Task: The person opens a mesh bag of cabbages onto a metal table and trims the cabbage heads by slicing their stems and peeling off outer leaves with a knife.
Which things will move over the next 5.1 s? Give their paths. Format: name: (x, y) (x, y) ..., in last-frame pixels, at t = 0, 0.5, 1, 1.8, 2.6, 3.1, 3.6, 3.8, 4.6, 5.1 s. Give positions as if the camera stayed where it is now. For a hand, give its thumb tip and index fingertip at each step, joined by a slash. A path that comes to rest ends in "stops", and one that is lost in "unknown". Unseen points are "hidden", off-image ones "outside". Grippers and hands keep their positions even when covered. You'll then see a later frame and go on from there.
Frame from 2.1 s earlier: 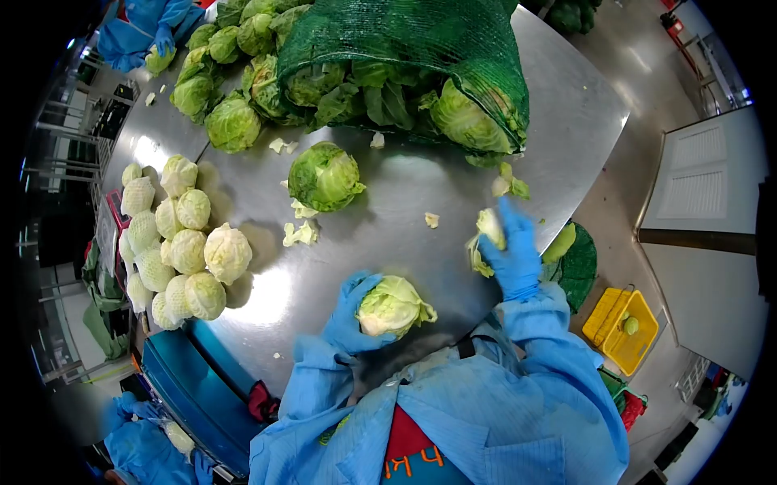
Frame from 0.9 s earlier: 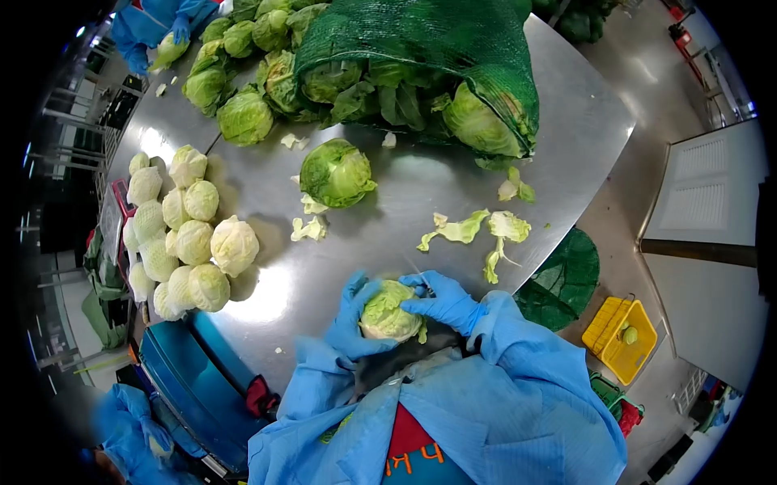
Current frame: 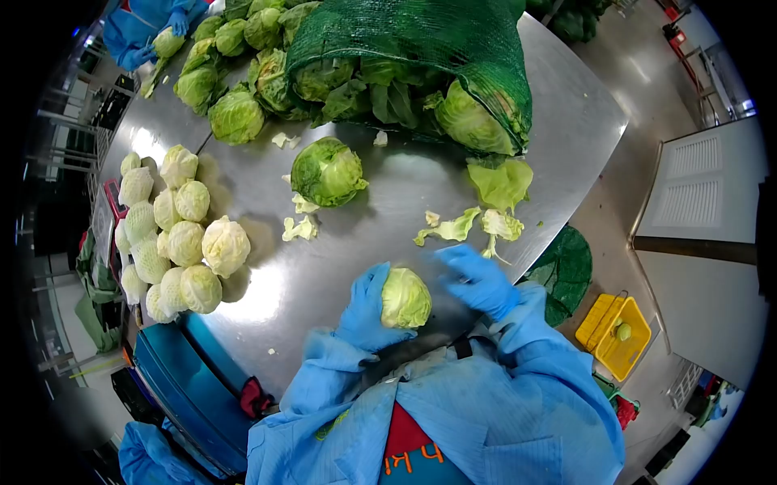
pale green cabbage head: (404, 298) (402, 288) (390, 287) (335, 302) (387, 294) (394, 282) (413, 273) (412, 270) (413, 262) (413, 263)
curved knife with wooden handle: (429, 281) (456, 305) (452, 288) (445, 263) (414, 256) (424, 259) (430, 274) (432, 281) (422, 256) (440, 244)
small green leaf piece: hidden (420, 315) (450, 178) stops
left hand: (413, 327)/(387, 267) (410, 318)/(382, 254) (399, 316)/(369, 262) (322, 285)/(365, 276) (395, 333)/(353, 239) (414, 305)/(363, 259) (428, 300)/(392, 241) (431, 297)/(385, 243) (436, 281)/(397, 243) (437, 288)/(387, 240)
right hand: (447, 282)/(432, 250) (438, 325)/(433, 315) (418, 294)/(415, 261) (424, 272)/(418, 243) (417, 259)/(401, 281) (418, 267)/(409, 263) (504, 267)/(495, 272) (438, 294)/(446, 293) (426, 262)/(441, 277) (428, 259)/(439, 255)

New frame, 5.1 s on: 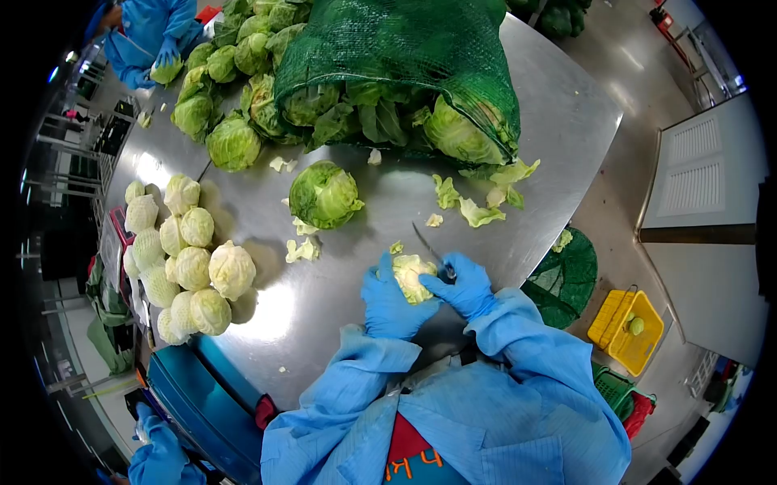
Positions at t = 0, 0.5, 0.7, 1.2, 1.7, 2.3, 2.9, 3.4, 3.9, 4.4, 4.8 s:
pale green cabbage head: (412, 279) (393, 296) (402, 288) (403, 303) (395, 314) (379, 317) (375, 328) (383, 328) (390, 326) (393, 324) (385, 309)
curved knife with wooden handle: (437, 258) (390, 292) (402, 279) (466, 289) (410, 283) (428, 252) (381, 295) (392, 307) (407, 299) (458, 254) (400, 284)
whitish cabbage leaf piece: hidden hidden hidden (467, 251) (494, 242) stops
left hand: (436, 302)/(385, 258) (417, 303)/(398, 274) (427, 294)/(404, 269) (424, 313)/(399, 286) (412, 332)/(382, 286) (392, 326)/(365, 294) (383, 344)/(352, 302) (398, 347)/(364, 294) (400, 340)/(379, 295) (405, 342)/(375, 287) (407, 325)/(364, 286)
right hand: (425, 274)/(437, 269) (401, 305)/(394, 273) (409, 293)/(404, 264) (481, 244)/(469, 251) (395, 312)/(390, 285) (433, 269)/(435, 255) (376, 320)/(359, 292) (396, 317)/(379, 300) (404, 309)/(404, 295) (446, 290)/(449, 284) (403, 312)/(400, 286)

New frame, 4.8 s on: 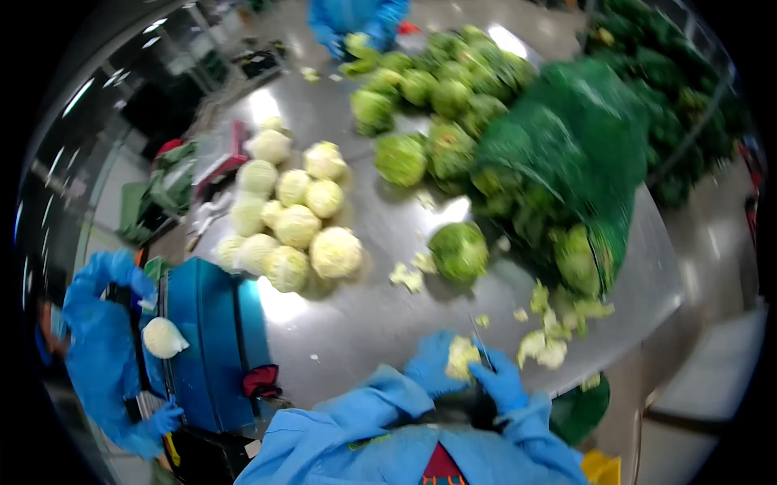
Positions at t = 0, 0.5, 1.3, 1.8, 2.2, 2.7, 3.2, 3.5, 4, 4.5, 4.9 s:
pale green cabbage head: (459, 359) (471, 357) (445, 352) (445, 347) (463, 341) (459, 337) (469, 352) stops
curved knife with wooden handle: (481, 347) (528, 344) (540, 339) (547, 337) (497, 328) (583, 383) (480, 365) (483, 354) (507, 346) (480, 357) (480, 346)
left hand: (468, 380)/(453, 334) (472, 381)/(465, 328) (446, 360)/(439, 329) (440, 341)/(427, 312) (467, 354)/(456, 310) (460, 364)/(460, 310) (479, 374)/(456, 328) stops
right hand: (472, 369)/(478, 349) (507, 357)/(508, 352) (458, 383)/(469, 348) (533, 353)/(550, 332) (483, 337)/(487, 319) (562, 382)/(581, 370) (483, 377)/(490, 384) (490, 361)/(490, 377) (500, 351)/(500, 359) (486, 367)/(492, 375) (489, 352)/(487, 370)

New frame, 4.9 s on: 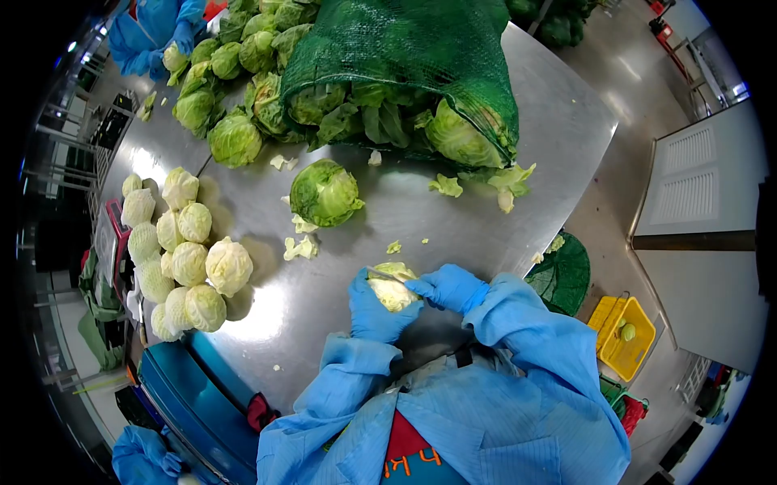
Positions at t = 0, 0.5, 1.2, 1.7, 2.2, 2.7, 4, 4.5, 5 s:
pale green cabbage head: (392, 287) (390, 288) (390, 294) (372, 299) (371, 297) (374, 297) (389, 293) stops
curved knife with wooden handle: (398, 281) (421, 269) (419, 235) (384, 297) (373, 291) hidden (390, 253) (392, 257) (421, 257)
left hand: (414, 304)/(365, 272) (415, 305)/(364, 274) (409, 319)/(367, 273) (385, 328)/(353, 272) (382, 323)/(357, 270) (391, 323)/(356, 271) (407, 317)/(366, 268) (406, 314)/(366, 273) (405, 298)/(379, 275)
right hand: (408, 285)/(424, 300) (411, 285)/(422, 280) (419, 260)/(427, 244) (397, 304)/(410, 296) (380, 295)/(401, 291) (380, 297)/(376, 258) (387, 292)/(394, 258) (402, 284)/(403, 265) (405, 272)/(408, 269)

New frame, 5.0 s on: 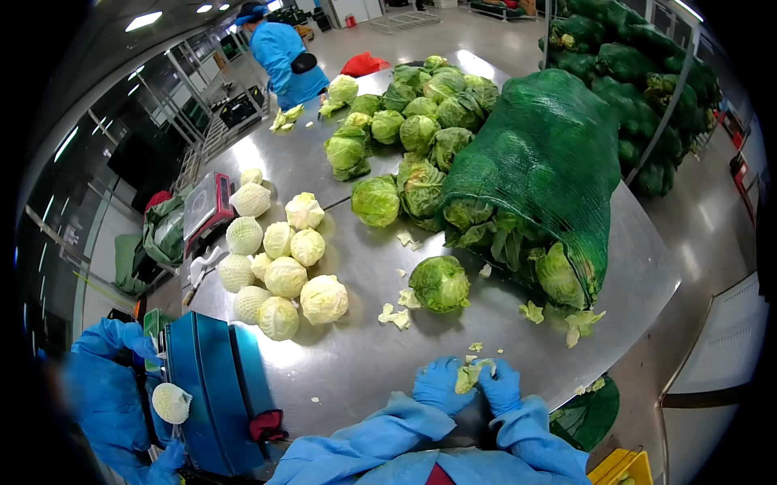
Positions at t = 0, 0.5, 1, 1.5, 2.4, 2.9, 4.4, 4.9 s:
pale green cabbage head: (464, 380) (433, 380) (441, 383) (444, 386) (427, 377) (440, 381) (438, 376) (419, 364)
curved knife with wooden handle: (498, 360) (519, 366) (458, 358) (444, 361) (448, 369) hidden (477, 366) (456, 368)
left hand: (474, 387)/(461, 362) (443, 406)/(426, 358) (452, 405)/(436, 360) (455, 404)/(445, 361) (440, 398)/(407, 352) (447, 408)/(428, 355) (441, 395)/(415, 363) (408, 349)/(421, 350)
right hand: (482, 367)/(483, 366) (525, 365)/(529, 354) (445, 373)/(445, 367) (446, 376)/(449, 370) (444, 393)/(446, 370) (495, 344)/(502, 327) (463, 375)/(463, 362) (450, 380)/(454, 362)

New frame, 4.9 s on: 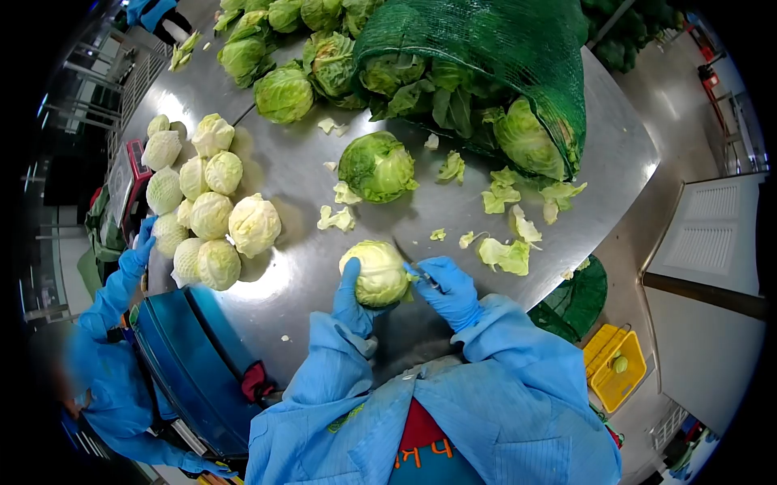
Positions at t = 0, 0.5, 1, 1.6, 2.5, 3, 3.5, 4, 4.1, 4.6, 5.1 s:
pale green cabbage head: (374, 274) (367, 278) (410, 281) (437, 277) (430, 271) (435, 264) (433, 264) (434, 263) (432, 263) (432, 266) (410, 280)
curved knife with wooden handle: (419, 272) (506, 230) (482, 215) (456, 285) (513, 265) (449, 281) (451, 272) (442, 258) (441, 258) (448, 242) (415, 264)
large light green cabbage leaf: hidden (457, 239) (517, 242) (555, 271) stops
left hand: (354, 261)/(373, 255) (329, 273)/(360, 258) (429, 305)/(380, 252) (453, 301)/(418, 250) (448, 294)/(414, 246) (450, 287)/(414, 239) (448, 286)/(411, 238) (451, 284)/(419, 239) (447, 283)/(418, 240) (447, 291)/(416, 239) (433, 291)/(407, 257)
right hand: (415, 287)/(415, 265) (494, 229)/(500, 215) (496, 249)/(490, 220) (457, 304)/(465, 285) (501, 281)/(499, 290) (457, 295)/(475, 296) (462, 283)/(473, 292) (452, 263)/(457, 287) (448, 263)/(457, 288) (442, 267)/(449, 237) (414, 286)/(412, 254)

